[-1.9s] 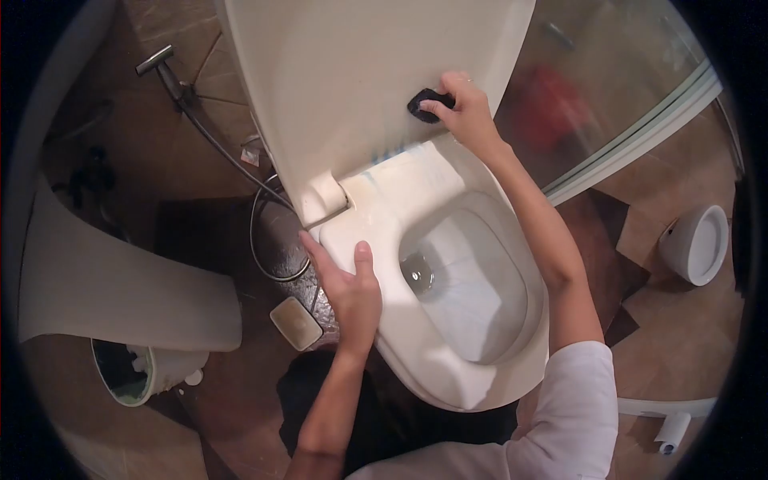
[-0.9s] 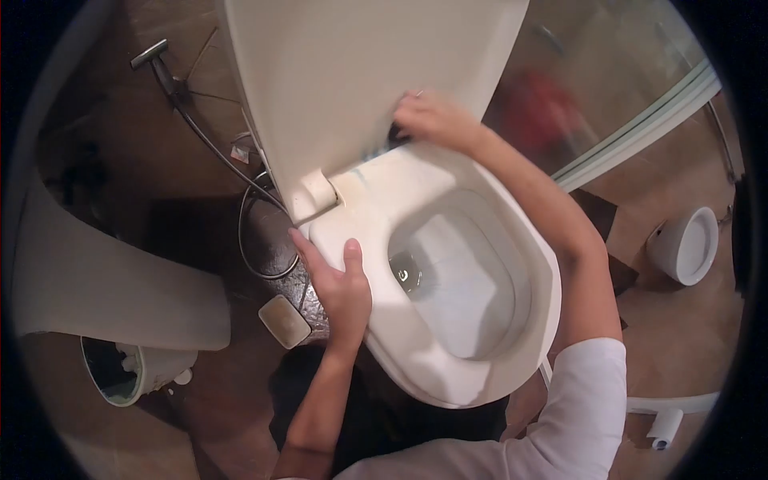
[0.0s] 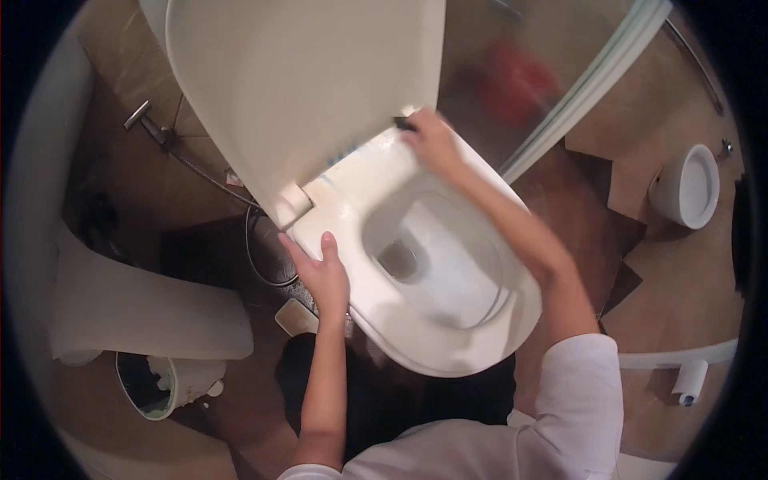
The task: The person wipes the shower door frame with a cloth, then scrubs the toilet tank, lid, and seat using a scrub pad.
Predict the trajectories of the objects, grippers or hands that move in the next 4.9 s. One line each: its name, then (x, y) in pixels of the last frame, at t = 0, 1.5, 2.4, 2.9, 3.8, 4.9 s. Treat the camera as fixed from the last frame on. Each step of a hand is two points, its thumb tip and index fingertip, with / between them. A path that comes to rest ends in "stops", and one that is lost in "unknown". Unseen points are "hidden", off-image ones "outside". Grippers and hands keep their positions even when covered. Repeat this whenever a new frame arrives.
black scrub pad: (404, 124) (496, 309) (406, 304) (418, 292) (370, 284) (335, 192)
small white plastic soap tub: (296, 318) (296, 318) (296, 318) (291, 318) (379, 310) (249, 331)
left hand: (328, 235)/(284, 234) (330, 237)/(287, 229) (279, 334)/(274, 334) (285, 327)/(288, 325) (343, 290)/(338, 299) (246, 345)/(250, 343)
right hand: (397, 139)/(405, 129) (497, 311)/(495, 302) (421, 305)/(421, 294) (438, 274)/(406, 271) (389, 293)/(391, 278) (332, 209)/(328, 192)

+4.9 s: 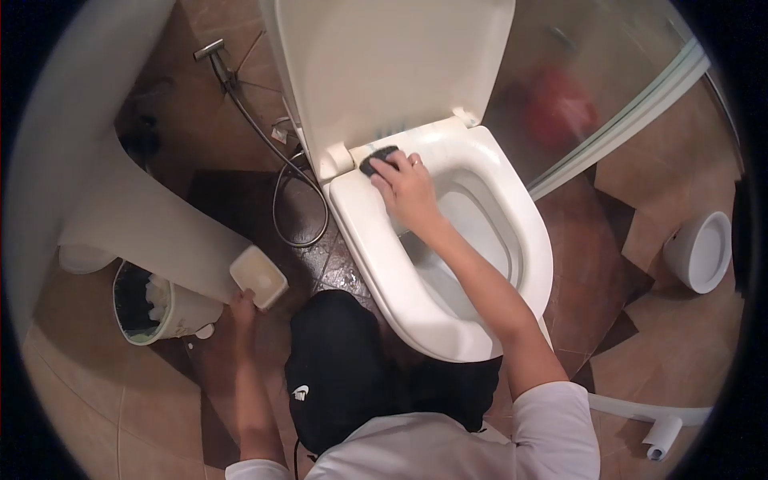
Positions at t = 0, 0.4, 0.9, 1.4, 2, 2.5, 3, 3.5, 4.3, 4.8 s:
black scrub pad: (379, 160) (401, 131) (386, 147) (394, 155) (407, 101) (385, 129) (440, 82) (425, 118) (420, 135) (428, 45)
small white plastic soap tub: (258, 277) (282, 313) (275, 301) stops
left hand: (251, 290)/(256, 290) (281, 326)/(280, 331) (309, 210)/(292, 206) (370, 205)/(326, 192) (369, 205)/(327, 192) (368, 204)/(326, 191) (369, 202)/(327, 189) (368, 203)/(325, 189) (426, 174)/(415, 136) (410, 50)/(432, 39)
right hand: (373, 174)/(373, 158) (389, 153)/(388, 139) (384, 164)/(383, 150) (406, 158)/(401, 149) (399, 113)/(404, 110) (392, 119)/(398, 115) (430, 78)/(433, 70) (420, 112)/(427, 115) (442, 147)/(439, 138) (502, 169)/(514, 168)

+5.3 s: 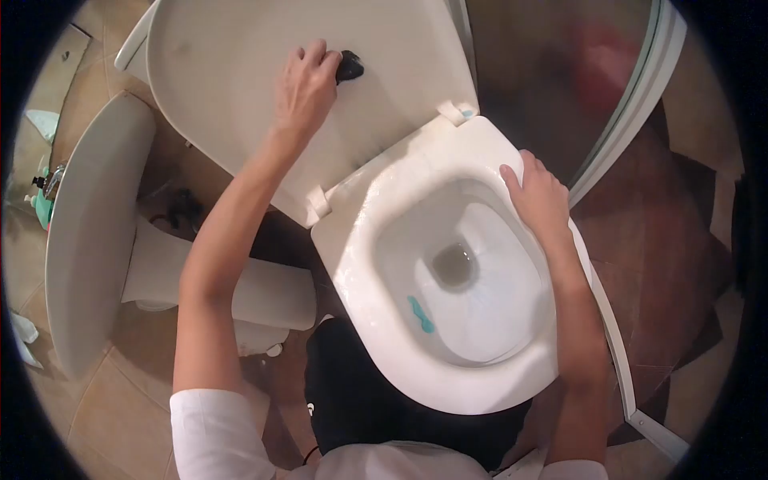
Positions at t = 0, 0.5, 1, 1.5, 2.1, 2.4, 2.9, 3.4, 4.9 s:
black scrub pad: (346, 66) (296, 38) (451, 107) (446, 105) (468, 98) (439, 114) (461, 120) (341, 184) (376, 154)
left hand: (339, 89)/(343, 78) (291, 57)/(297, 44) (429, 100)/(434, 91) (426, 94)/(435, 86) (453, 97)/(462, 91) (436, 120)/(443, 112) (445, 127)/(461, 117) (332, 181)/(343, 169) (362, 156)/(367, 147)

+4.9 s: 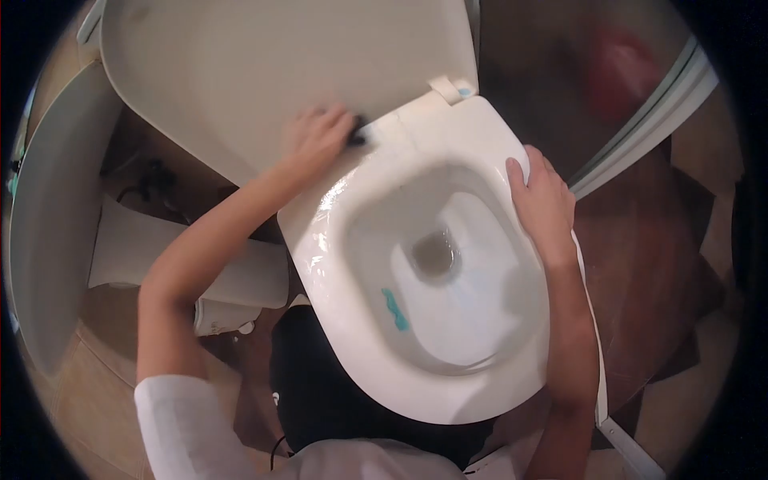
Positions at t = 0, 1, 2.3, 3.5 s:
black scrub pad: (354, 131) (356, 121) (372, 91) hidden
left hand: (338, 133)/(344, 122) (339, 121)/(339, 116) (362, 92)/(347, 82) (256, 20)/(237, 15)

